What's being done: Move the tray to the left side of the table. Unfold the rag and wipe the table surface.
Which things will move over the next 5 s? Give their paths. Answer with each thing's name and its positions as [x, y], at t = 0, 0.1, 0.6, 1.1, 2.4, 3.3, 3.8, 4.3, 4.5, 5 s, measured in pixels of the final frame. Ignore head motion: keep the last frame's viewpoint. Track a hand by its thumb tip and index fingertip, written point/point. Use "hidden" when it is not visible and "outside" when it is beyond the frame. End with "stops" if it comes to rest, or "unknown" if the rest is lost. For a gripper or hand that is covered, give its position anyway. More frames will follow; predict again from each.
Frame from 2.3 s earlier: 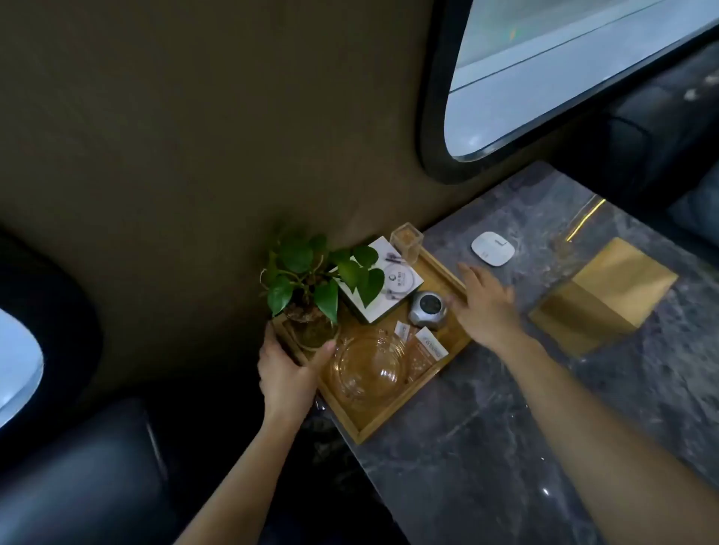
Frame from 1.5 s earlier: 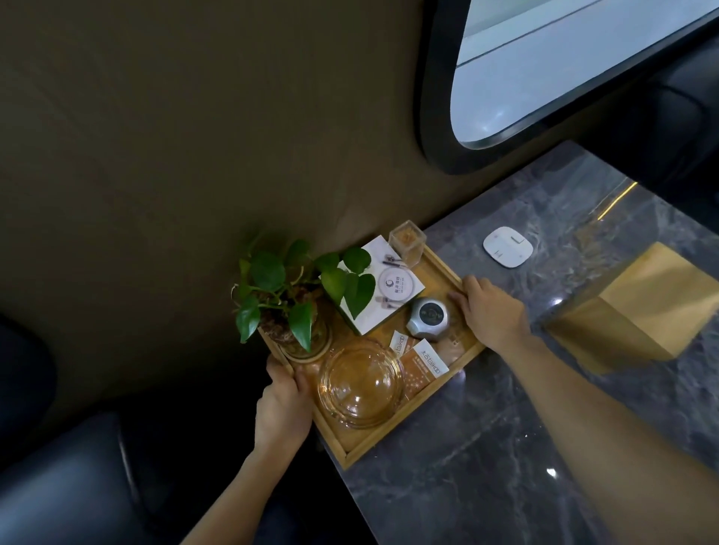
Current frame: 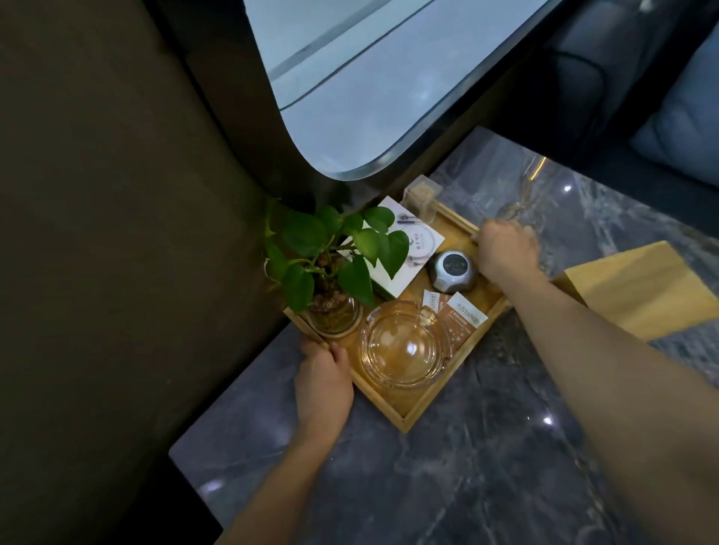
wooden tray with plant and small items: [400, 311] [399, 311] [394, 297] [394, 271] stops
left hand: [333, 340]/[328, 349] [333, 339]/[324, 345] [346, 354]/[335, 355] [460, 406]/[433, 370] outside outside outside outside outside outside
right hand: [480, 234]/[486, 230] [480, 234]/[487, 231] [481, 234]/[482, 204] [566, 392]/[600, 326] outside outside outside outside outside outside

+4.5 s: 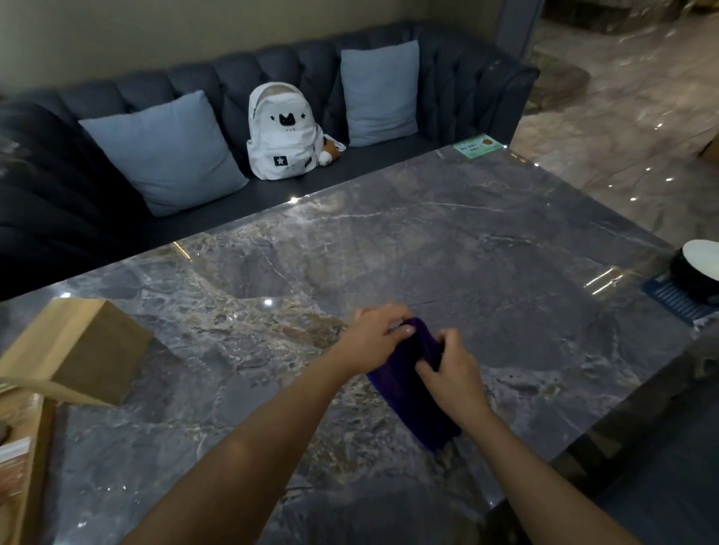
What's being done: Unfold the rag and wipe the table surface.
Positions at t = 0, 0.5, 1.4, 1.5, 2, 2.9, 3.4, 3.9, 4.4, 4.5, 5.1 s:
purple rag: [413, 384] [402, 355] [392, 400] [393, 398] [396, 397] [372, 405] [307, 421] [172, 459] [101, 509] [85, 502] outside
left hand: [410, 323]/[409, 326] [368, 299]/[376, 306] [349, 338]/[352, 348] [354, 336]/[354, 349] [331, 349]/[333, 351] outside outside outside outside stops
right hand: [419, 359]/[431, 349] [442, 348]/[436, 345] [347, 384]/[391, 338] [340, 388]/[389, 338] [366, 354]/[380, 337] [354, 367]/[368, 342] [294, 384]/[316, 354] [169, 432]/[188, 389] [124, 480]/[112, 483] [122, 448]/[120, 451] outside

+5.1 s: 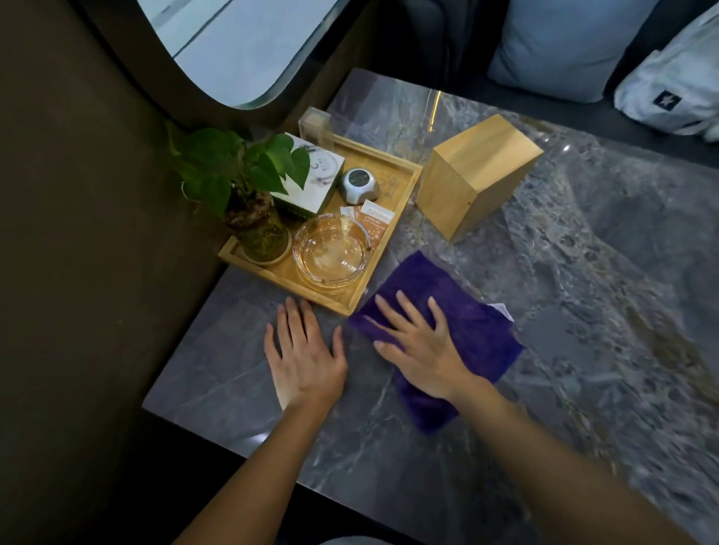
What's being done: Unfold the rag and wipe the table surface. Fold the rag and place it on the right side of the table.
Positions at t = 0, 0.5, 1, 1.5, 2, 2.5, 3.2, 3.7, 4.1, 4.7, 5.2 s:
purple rag: [438, 337] [458, 405] [607, 403] [534, 324] [513, 306] [441, 334] [574, 431] [578, 435] [571, 434] [578, 439] [560, 334]
left hand: [335, 329]/[299, 308] [337, 329]/[300, 303] [335, 329]/[299, 303] [335, 328]/[299, 303] [337, 329]/[299, 306] [337, 331]/[300, 304] [334, 328]/[300, 301] [331, 330]/[298, 306] [508, 349]/[497, 321] [539, 373]/[541, 366] [524, 278]/[526, 273]
right hand: [373, 340]/[361, 310] [413, 414]/[391, 400] [680, 388]/[603, 361] [501, 325]/[509, 292] [477, 273]/[533, 273] [395, 341]/[429, 295] [539, 440]/[571, 390] [540, 442]/[569, 388] [611, 401]/[629, 366] [604, 419]/[618, 414] [613, 321]/[616, 319]

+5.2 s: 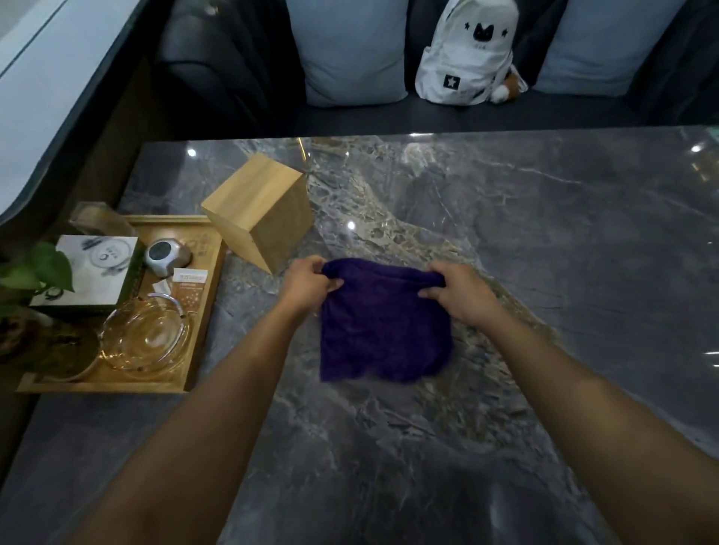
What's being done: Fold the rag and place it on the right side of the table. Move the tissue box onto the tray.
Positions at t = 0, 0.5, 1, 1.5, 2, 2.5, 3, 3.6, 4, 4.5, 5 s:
purple rag: [384, 319] [383, 337] [388, 340] [397, 342] [542, 409] [612, 387] [609, 392] [608, 398] [584, 362] hidden hidden
left hand: [340, 283]/[335, 279] [315, 361]/[339, 345] [350, 318]/[325, 284] [350, 318]/[340, 310] [486, 326]/[481, 320] [585, 318]/[583, 310] [573, 315]/[563, 300] [490, 277]/[477, 253] [319, 230]/[305, 213] [101, 213]/[97, 203] [23, 324]/[30, 314]
right hand: [419, 290]/[420, 287] [448, 362]/[430, 346] [419, 324]/[424, 288] [440, 344]/[457, 332] [567, 446]/[537, 405] [605, 417]/[595, 423] [603, 415]/[628, 449] [555, 333]/[570, 317] [408, 269]/[423, 250] [240, 169]/[257, 148] [140, 215]/[150, 200]

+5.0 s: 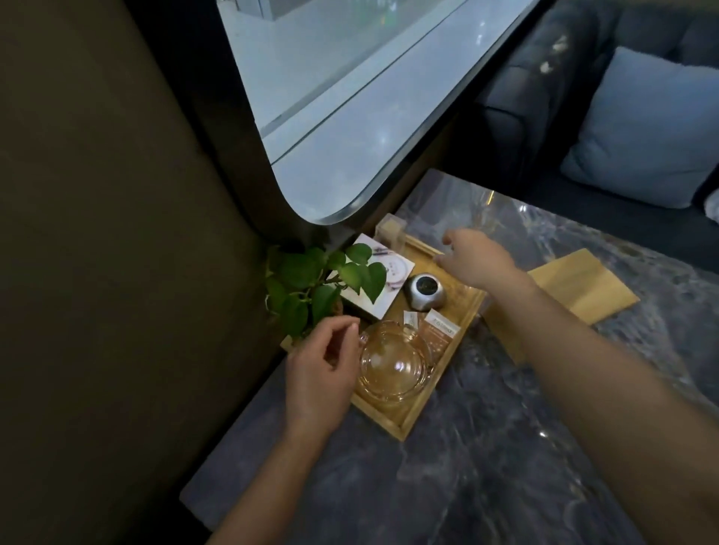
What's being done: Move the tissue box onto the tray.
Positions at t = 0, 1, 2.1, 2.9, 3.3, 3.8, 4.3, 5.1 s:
wooden tray with plant and small items: [389, 330] [390, 334] [330, 425] [318, 444] [311, 451] [306, 450] [307, 412] [307, 412]
wooden tissue box: [564, 298] [564, 298] [564, 298] [564, 298] [564, 298] [564, 298] [564, 298] [547, 306]
left hand: [353, 328]/[364, 324] [335, 364]/[305, 345] [250, 477]/[256, 503] [229, 506]/outside [222, 514]/outside [202, 522]/[191, 525] [336, 451]/[326, 422] [529, 261]/[564, 294]
right hand: [438, 252]/[446, 240] [439, 257]/[448, 261] [392, 325]/[405, 329] [376, 341]/[387, 341] [372, 349]/[382, 348] [373, 356]/[384, 346] [433, 359]/[437, 329] [616, 272]/[650, 253]

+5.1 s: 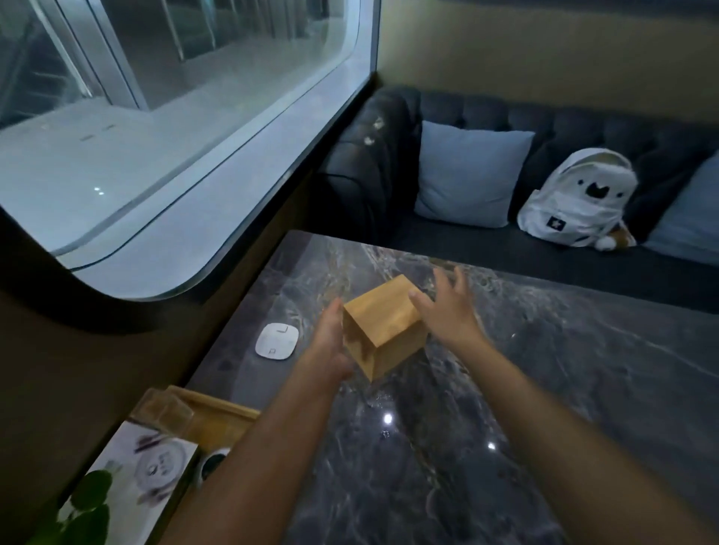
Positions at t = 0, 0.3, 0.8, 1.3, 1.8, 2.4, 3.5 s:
wooden tissue box: [385, 326] [387, 326] [395, 357] [387, 371] [384, 380] [356, 364] [264, 356]
left hand: [347, 293]/[380, 313] [349, 298]/[383, 317] [382, 353]/[375, 334] [359, 355]/[332, 333] [363, 373]/[345, 377] [332, 363]/[338, 354] [289, 388]/[280, 356]
right hand: [410, 288]/[435, 269] [400, 292]/[411, 303] [432, 321]/[425, 340] [428, 355]/[451, 350] [403, 357]/[417, 349] [371, 344]/[390, 333] [295, 340]/[304, 316]

